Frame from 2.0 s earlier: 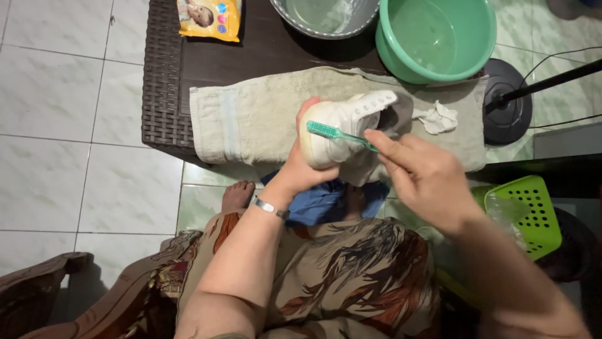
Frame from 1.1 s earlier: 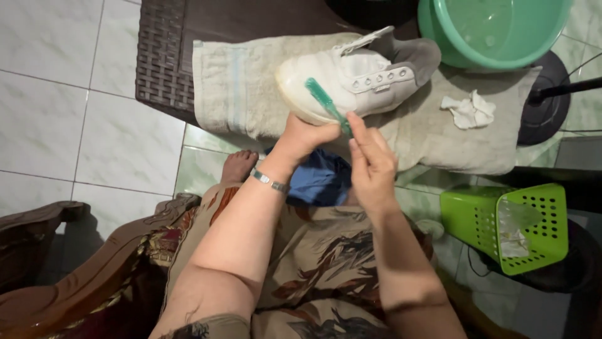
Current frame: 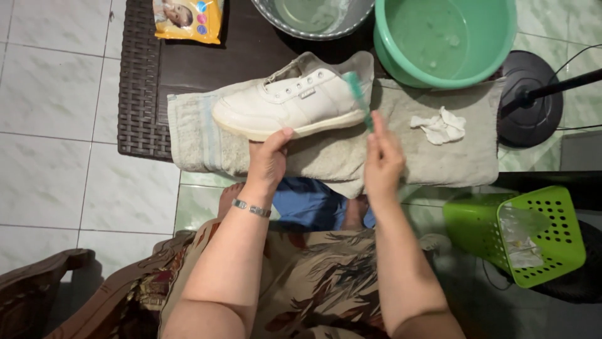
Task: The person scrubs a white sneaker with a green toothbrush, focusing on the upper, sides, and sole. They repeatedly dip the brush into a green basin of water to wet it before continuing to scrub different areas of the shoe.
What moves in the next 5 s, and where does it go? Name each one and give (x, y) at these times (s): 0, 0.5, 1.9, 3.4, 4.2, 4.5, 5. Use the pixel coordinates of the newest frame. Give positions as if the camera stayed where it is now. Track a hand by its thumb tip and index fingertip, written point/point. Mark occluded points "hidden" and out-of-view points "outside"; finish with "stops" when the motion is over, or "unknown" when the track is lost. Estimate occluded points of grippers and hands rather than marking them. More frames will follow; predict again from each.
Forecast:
white sneaker: (293, 101) (297, 105) (289, 101) (247, 101) (262, 103) (275, 107) (285, 112)
green toothbrush: (362, 104) (322, 122) (375, 110) (349, 118) (350, 134) (357, 121) (352, 142)
left hand: (297, 121)/(271, 102) (304, 133)/(276, 105) (246, 106)/(255, 99) (234, 107)/(211, 95) (239, 107)/(239, 89) (236, 104)/(260, 89) (247, 110)/(278, 96)
right hand: (370, 136)/(373, 115) (342, 147)/(340, 129) (375, 140)/(385, 118) (362, 137)/(365, 126) (359, 148)/(365, 138) (366, 145)/(372, 131) (357, 158)/(366, 144)

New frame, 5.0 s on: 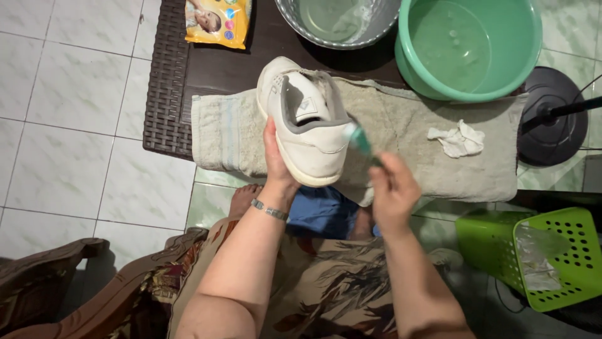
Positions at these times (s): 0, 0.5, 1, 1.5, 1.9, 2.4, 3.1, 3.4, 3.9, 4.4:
white sneaker: (303, 118) (304, 119) (305, 117) (312, 122) (318, 127) (319, 136) (319, 139) (323, 140) (324, 139) (333, 138)
green toothbrush: (368, 151) (354, 139) (348, 158) (328, 177) (349, 159) (363, 147) (368, 141) (401, 123) (390, 137) (366, 140)
left hand: (267, 114)/(297, 102) (268, 115)/(298, 105) (236, 155)/(263, 146) (228, 174)/(256, 165) (236, 175)/(264, 167) (238, 177)/(267, 171) (272, 144)/(303, 140) (291, 126)/(324, 123) (291, 126)/(322, 126) (313, 119)/(312, 109)
right hand: (372, 167)/(382, 153) (362, 159)/(362, 148) (354, 170)/(356, 158) (335, 182)/(338, 170) (357, 171)/(359, 161) (369, 161)/(373, 149) (376, 162)/(373, 151) (406, 147)/(402, 139) (401, 155)/(404, 145) (360, 162)/(376, 139)

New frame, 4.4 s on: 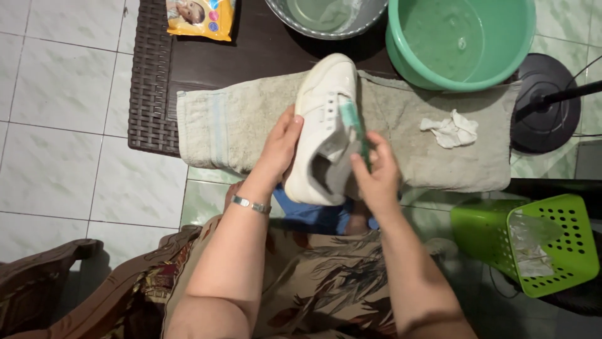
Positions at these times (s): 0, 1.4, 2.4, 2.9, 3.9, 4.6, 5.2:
white sneaker: (325, 130) (312, 115) (320, 117) (318, 116) (309, 127) (308, 105) (308, 97)
green toothbrush: (358, 132) (385, 97) (348, 131) (368, 116) (342, 127) (367, 105) (365, 110)
left hand: (302, 111)/(302, 101) (317, 119)/(301, 119) (297, 134)/(302, 123) (313, 133)/(289, 116) (310, 174)/(269, 140) (284, 128)/(267, 123) (275, 115)/(262, 110)
right hand: (352, 154)/(368, 130) (405, 134)/(409, 110) (362, 147)/(360, 134) (380, 138)/(383, 123) (350, 159)/(354, 137) (372, 139)/(378, 116) (359, 141)/(364, 120)

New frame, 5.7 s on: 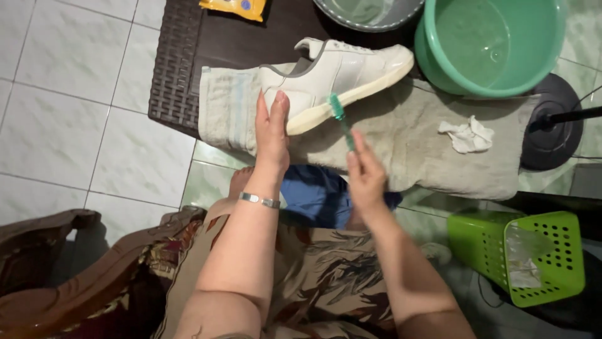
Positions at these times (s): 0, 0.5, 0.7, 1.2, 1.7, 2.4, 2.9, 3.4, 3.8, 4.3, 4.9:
white sneaker: (334, 80) (332, 79) (333, 80) (342, 99) (346, 99) (341, 96) (342, 95) (346, 94) (343, 94) (339, 94) (348, 98)
green toothbrush: (343, 123) (303, 150) (346, 123) (391, 105) (387, 111) (396, 101) (382, 105) (345, 122) (359, 115) (389, 103) (383, 133)
left hand: (283, 91)/(266, 78) (280, 99)/(264, 86) (283, 97)/(266, 82) (312, 111)/(286, 82) (316, 114)/(289, 82) (303, 107)/(284, 84) (302, 104)/(285, 85) (308, 105)/(289, 83) (304, 105)/(287, 86) (295, 98)/(284, 84) (312, 113)/(287, 83)
right hand: (351, 152)/(355, 132) (322, 174)/(318, 156) (352, 153)/(355, 135) (391, 138)/(399, 118) (385, 144)/(395, 123) (384, 139)/(392, 119) (387, 139)/(392, 121) (362, 151)/(363, 132) (370, 144)/(373, 126) (392, 132)/(398, 112) (378, 147)/(407, 119)

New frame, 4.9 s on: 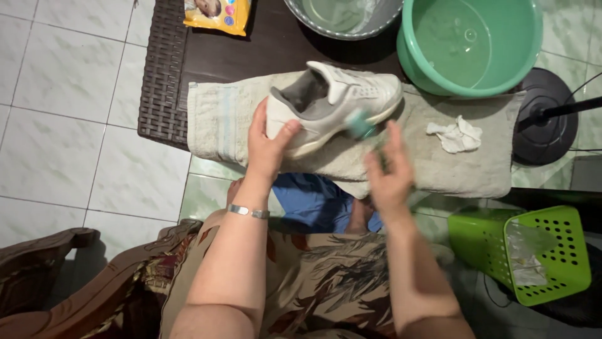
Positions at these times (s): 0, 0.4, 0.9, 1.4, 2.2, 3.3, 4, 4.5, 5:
white sneaker: (333, 105) (343, 124) (345, 121) (357, 115) (326, 92) (328, 94) (326, 110) (330, 119) (340, 125)
green toothbrush: (370, 137) (311, 164) (335, 162) (346, 147) (355, 109) hidden (335, 129) (354, 80) (372, 86)
beige towel with a blue stripe: (353, 133) (353, 133) (349, 121) (334, 118) stops
left hand: (298, 122)/(273, 94) (295, 162)/(299, 114) (187, 57)/(182, 51) (346, 202)/(310, 109) (298, 115)/(251, 93) (303, 117)/(269, 85) (272, 104)/(288, 91) (278, 114)/(287, 94) (280, 118)/(282, 91)
right hand: (366, 152)/(392, 123) (318, 171)/(322, 158) (336, 161)/(341, 151) (328, 150)/(337, 143) (364, 143)/(368, 126) (489, 67)/(483, 66) (384, 137)/(366, 125) (376, 82)/(385, 77) (397, 98)/(388, 91)

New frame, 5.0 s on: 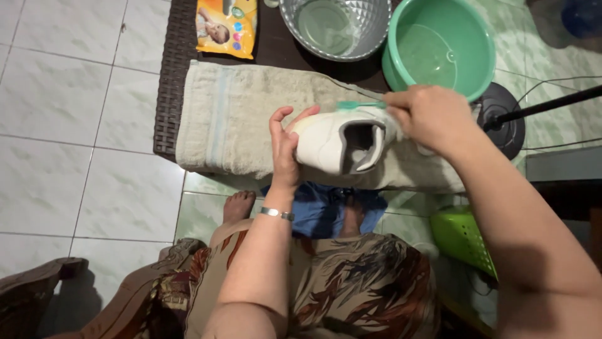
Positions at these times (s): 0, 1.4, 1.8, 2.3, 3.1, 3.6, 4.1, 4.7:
white sneaker: (346, 139) (335, 130) (341, 125) (331, 114) (330, 108) (329, 107) (322, 104) (328, 109)
green toothbrush: (369, 105) (396, 124) (384, 127) (398, 124) (402, 122) (405, 118) (391, 120) (342, 132)
left hand: (294, 136)/(291, 112) (272, 120)/(282, 115) (318, 165)/(281, 100) (302, 136)/(270, 108) (309, 136)/(269, 108) (309, 129)/(270, 110) (306, 126)/(267, 111) (310, 136)/(271, 113)
right hand: (391, 114)/(382, 108) (408, 150)/(407, 133) (399, 152)/(398, 133) (407, 150)/(410, 134) (405, 147)/(409, 131) (402, 147)/(409, 129) (389, 151)/(395, 133) (352, 160)/(357, 141)

